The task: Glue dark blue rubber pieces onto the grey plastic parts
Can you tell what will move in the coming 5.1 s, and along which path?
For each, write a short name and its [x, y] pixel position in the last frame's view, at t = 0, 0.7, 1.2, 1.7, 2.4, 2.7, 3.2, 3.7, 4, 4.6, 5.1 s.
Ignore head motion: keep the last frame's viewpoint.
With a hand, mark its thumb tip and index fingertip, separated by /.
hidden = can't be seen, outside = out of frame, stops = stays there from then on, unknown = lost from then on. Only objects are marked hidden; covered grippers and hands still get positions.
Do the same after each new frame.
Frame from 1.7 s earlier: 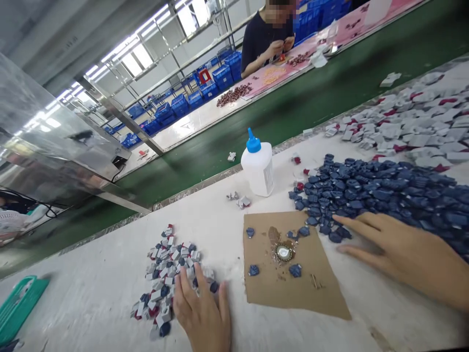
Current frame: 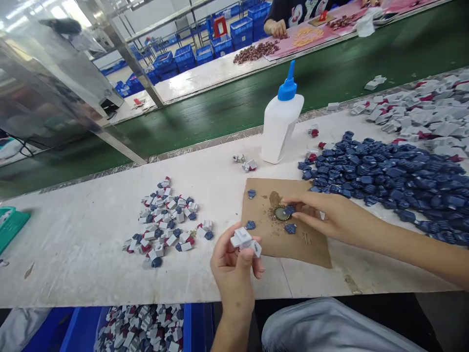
grey plastic part: [245, 242] [255, 243] [265, 253] [246, 240] hidden hidden hidden hidden hidden hidden hidden
dark blue rubber piece: [289, 210] [283, 221] [284, 247] [256, 242] hidden hidden hidden hidden hidden hidden hidden
grey plastic part: [249, 166] [249, 166] [249, 166] [249, 166] [251, 163] [246, 163] [225, 212] [220, 210] [218, 213] [221, 213] [226, 214]
left hand: [250, 242]/[239, 223] [268, 248]/[253, 234] [284, 263]/[265, 253] [244, 247]/[236, 237] [251, 166]/[253, 160] [252, 167]/[253, 163] [228, 211]/[228, 208] [218, 209]/[222, 208] [219, 213]/[217, 210] [223, 213]/[217, 212] [229, 213]/[226, 212]
right hand: [295, 213]/[282, 208] [286, 222]/[277, 221] [290, 250]/[285, 252] [285, 243]/[278, 235] [299, 199]/[290, 199] [302, 200]/[286, 197] [284, 191]/[274, 185] unknown

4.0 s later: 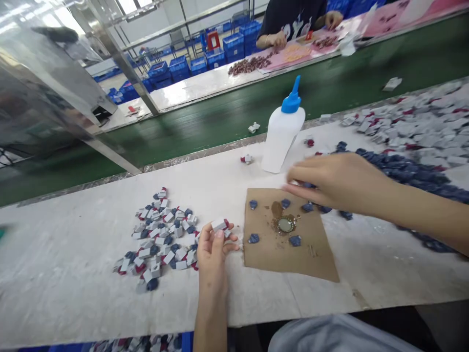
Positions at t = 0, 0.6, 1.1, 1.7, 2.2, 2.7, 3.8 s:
grey plastic part: [221, 227] [226, 227] [231, 227] [244, 242] [253, 254] [271, 258] [266, 258]
dark blue rubber piece: hidden hidden [334, 214] [306, 217] [291, 215] [306, 254] [299, 248]
left hand: [223, 227]/[219, 224] [227, 228]/[220, 225] [234, 228]/[229, 226] [246, 244]/[242, 238] [255, 249]/[254, 251] [263, 252]/[266, 238] [259, 251]/[269, 252]
right hand: [283, 187]/[290, 186] [329, 211]/[315, 208] [350, 217]/[333, 212] [311, 221]/[301, 219] [293, 219]/[286, 220] [307, 263]/[298, 256] [301, 266]/[300, 251]

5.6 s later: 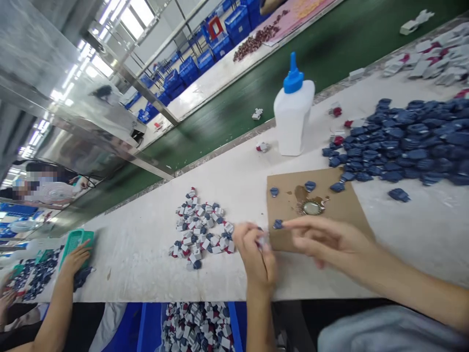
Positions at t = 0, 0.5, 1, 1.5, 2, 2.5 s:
grey plastic part: hidden hidden [135, 210] [294, 249] [273, 246] [274, 243]
dark blue rubber piece: [399, 195] [399, 188] [400, 182] [359, 220] [309, 208] [301, 212]
left hand: [264, 239]/[260, 226] [148, 159]/[145, 157] [141, 201]/[135, 208] [303, 254]/[289, 231] [281, 250]/[274, 244] [284, 244]/[276, 244]

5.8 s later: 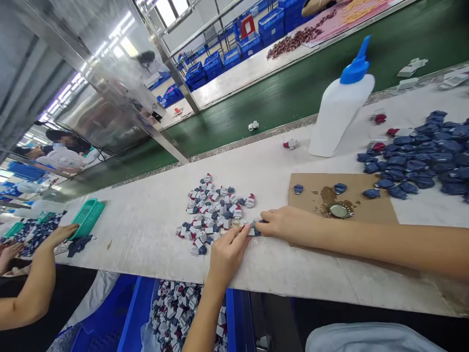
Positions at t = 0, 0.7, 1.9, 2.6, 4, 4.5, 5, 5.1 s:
grey plastic part: [248, 229] [248, 225] [255, 221] [255, 221] hidden hidden hidden hidden
dark blue rubber piece: [258, 228] [257, 222] [259, 215] [259, 215] hidden hidden hidden hidden
dark blue rubber piece: hidden hidden [353, 195] [341, 206] hidden hidden hidden hidden
grey plastic part: hidden hidden hidden [256, 109] [256, 109] [256, 109] [243, 118] [247, 121]
left hand: [246, 238]/[250, 226] [244, 234]/[249, 224] [308, 220]/[289, 210] [317, 227]/[301, 224] [166, 163]/[159, 159] unknown
right hand: [272, 227]/[264, 230] [265, 228]/[257, 232] [357, 199]/[344, 194] [340, 206]/[334, 207] unknown

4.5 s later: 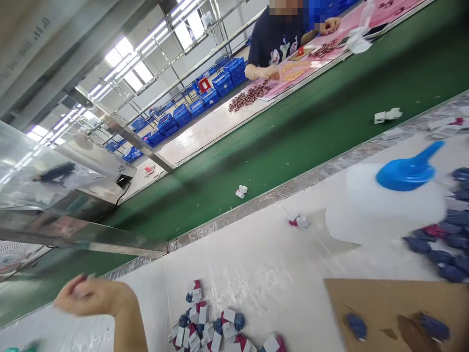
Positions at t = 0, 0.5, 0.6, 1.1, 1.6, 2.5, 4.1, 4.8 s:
grey plastic part: hidden hidden hidden hidden [273, 282] outside [252, 335] hidden
grey plastic part: [241, 192] [228, 192] [234, 197] [273, 228] [275, 225] stops
grey plastic part: [388, 115] [388, 115] [388, 115] [388, 115] [388, 115] [388, 115] [388, 115] [248, 188]

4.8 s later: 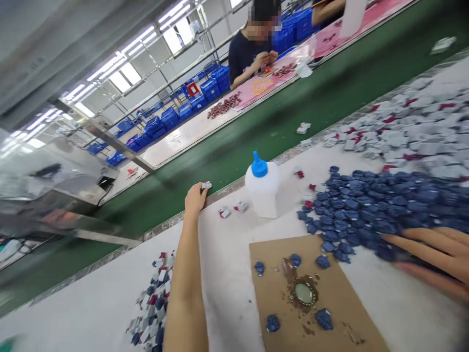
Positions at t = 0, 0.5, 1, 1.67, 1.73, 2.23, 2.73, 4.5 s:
grey plastic part: [207, 185] [237, 212] [279, 248] [247, 284] [248, 307] outside outside outside
dark blue rubber piece: hidden [422, 264] [436, 287] [382, 309] [364, 308] [307, 308] [308, 313] [305, 291]
left hand: [210, 188]/[206, 184] [209, 207]/[215, 200] [240, 220]/[236, 210] [270, 296]/[250, 268] [269, 318]/[251, 281] outside/[251, 338] outside outside

